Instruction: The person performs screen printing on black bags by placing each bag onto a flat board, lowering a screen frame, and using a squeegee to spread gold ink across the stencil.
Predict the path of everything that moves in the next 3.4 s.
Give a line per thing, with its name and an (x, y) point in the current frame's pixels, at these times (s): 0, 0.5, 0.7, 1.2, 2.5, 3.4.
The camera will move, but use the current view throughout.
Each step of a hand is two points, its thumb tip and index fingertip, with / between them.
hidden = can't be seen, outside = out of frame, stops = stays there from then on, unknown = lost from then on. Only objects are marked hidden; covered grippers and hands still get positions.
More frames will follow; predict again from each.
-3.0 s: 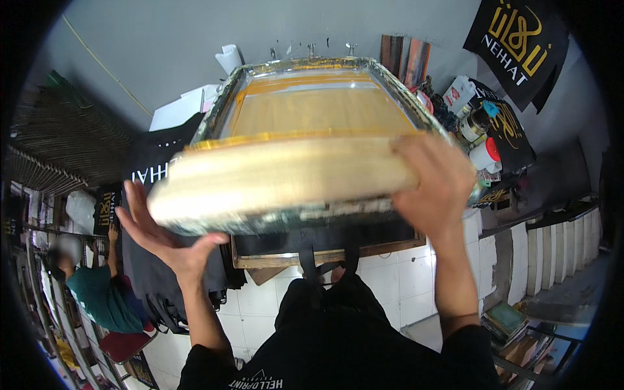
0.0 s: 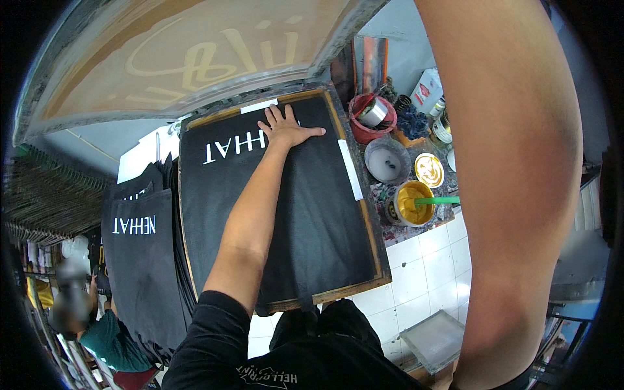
wooden squeegee: hidden hidden (187, 85) (270, 252) (251, 128) (263, 248)
screen printing frame: hidden (194, 63) (230, 146) (263, 202) stops
black tote bag: (281, 205) (277, 221) (277, 221) hidden hidden hidden
left hand: (325, 136)/(285, 107) (291, 109)/(267, 91) (155, 253)/(179, 218) (250, 306)/(261, 304) (200, 167)/(191, 151) (215, 264)/(208, 254)

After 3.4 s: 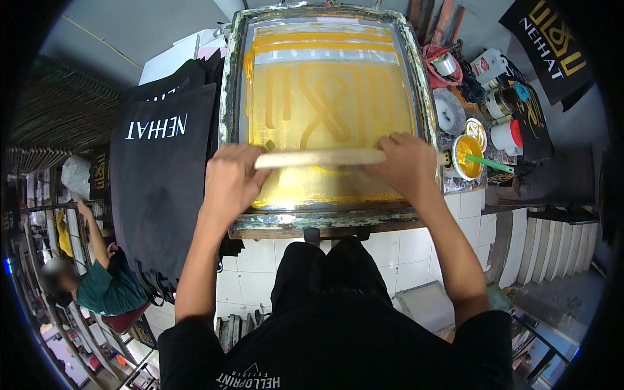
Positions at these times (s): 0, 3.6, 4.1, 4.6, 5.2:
wooden squeegee: (331, 159) hidden hidden hidden (345, 103)
black tote bag: (161, 185) (332, 125) (334, 123) (351, 116) hidden
left hand: (268, 170)/(262, 156) (401, 74)/(364, 35) (401, 69)/(363, 32) (404, 31)/(366, 9) (284, 232)/(303, 228)

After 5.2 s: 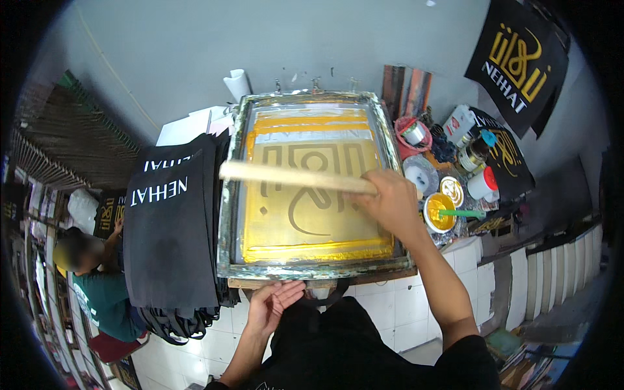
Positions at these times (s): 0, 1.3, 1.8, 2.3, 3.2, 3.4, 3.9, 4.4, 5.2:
wooden squeegee: (320, 179) (302, 112) (284, 173) (332, 186) (333, 129) (351, 148) (365, 184) (312, 205) (314, 227)
left hand: (275, 283)/(291, 282) (212, 246)/(214, 238) (208, 245)/(211, 237) (206, 245)/(209, 237) (219, 244)/(218, 233) (223, 244)/(220, 231) (227, 244)/(222, 228) (219, 241)/(216, 229) (207, 245)/(213, 233)
right hand: (351, 196)/(365, 179) (295, 120)/(311, 104) (286, 184)/(289, 161) (345, 181)/(340, 174) (326, 135)/(344, 126) (347, 154)/(368, 148) (361, 184)/(383, 186) (315, 206)/(323, 196) (330, 239)/(326, 225)

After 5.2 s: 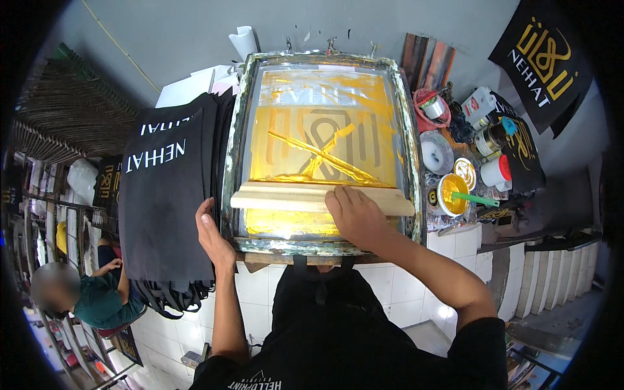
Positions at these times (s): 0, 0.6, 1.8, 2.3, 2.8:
wooden squeegee: (322, 198) (323, 97) (323, 154) (319, 231) (323, 217)
left hand: (203, 215)/(210, 201) (226, 149)/(217, 132) (269, 159)/(265, 146) (262, 246)/(256, 218) (245, 247)/(150, 212)
right hand: (338, 212)/(335, 197) (334, 104)/(338, 95) (350, 164)/(374, 153) (362, 240)/(372, 228) (380, 221)/(379, 203)

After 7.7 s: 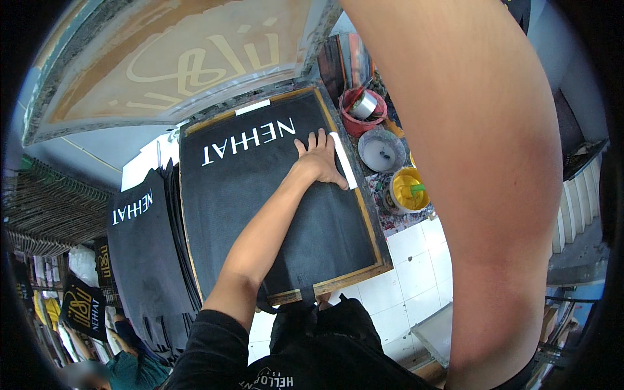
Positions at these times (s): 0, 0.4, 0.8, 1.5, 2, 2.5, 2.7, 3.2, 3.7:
wooden squeegee: hidden (61, 70) (271, 257) (262, 228) (246, 122) (244, 149) (245, 173) (272, 270) (266, 278)
screen printing frame: hidden (196, 76) (259, 192) (266, 196) (266, 196) (266, 196) (266, 196) (266, 196) (256, 193)
black tote bag: (283, 200) (271, 210) hidden hidden hidden hidden hidden hidden hidden
left hand: (344, 191)/(327, 137) (302, 159)/(286, 116) (255, 301)/(265, 298) (265, 308)/(274, 300) (248, 301)/(263, 293) (205, 170)/(199, 162) (207, 193)/(201, 183) (221, 287)/(217, 274) (223, 312)/(149, 292)

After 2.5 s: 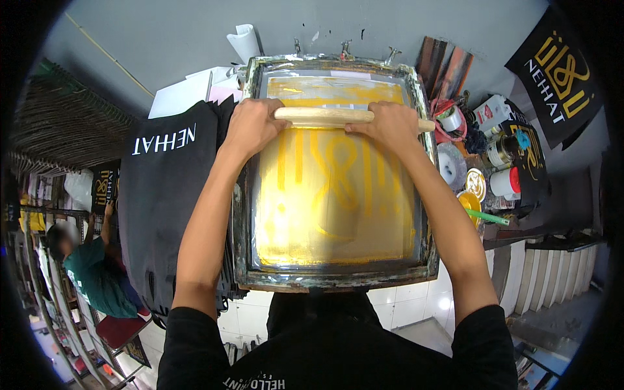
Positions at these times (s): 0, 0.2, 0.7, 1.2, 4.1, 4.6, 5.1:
wooden squeegee: (339, 117) (337, 144) (341, 257) (346, 269) hidden hidden hidden
black tote bag: (168, 193) (168, 193) (168, 193) (168, 193) (339, 180) (340, 178) (367, 182)
left hand: (287, 124)/(280, 112) (286, 152)/(280, 137) (276, 264)/(277, 249) (273, 294)/(194, 266) (411, 131)/(374, 86) (411, 126)/(373, 84) (421, 107)/(394, 73)
right hand: (347, 131)/(375, 117) (349, 157)/(377, 142) (365, 258)/(378, 245) (390, 269)/(392, 261) unknown

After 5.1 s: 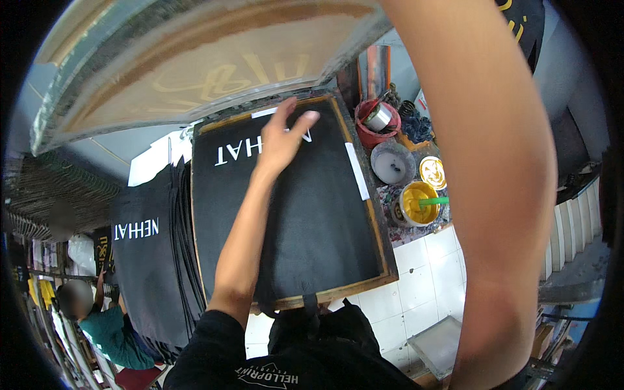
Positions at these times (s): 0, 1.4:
left hand: (313, 119)/(290, 98) (261, 311)/(274, 305)

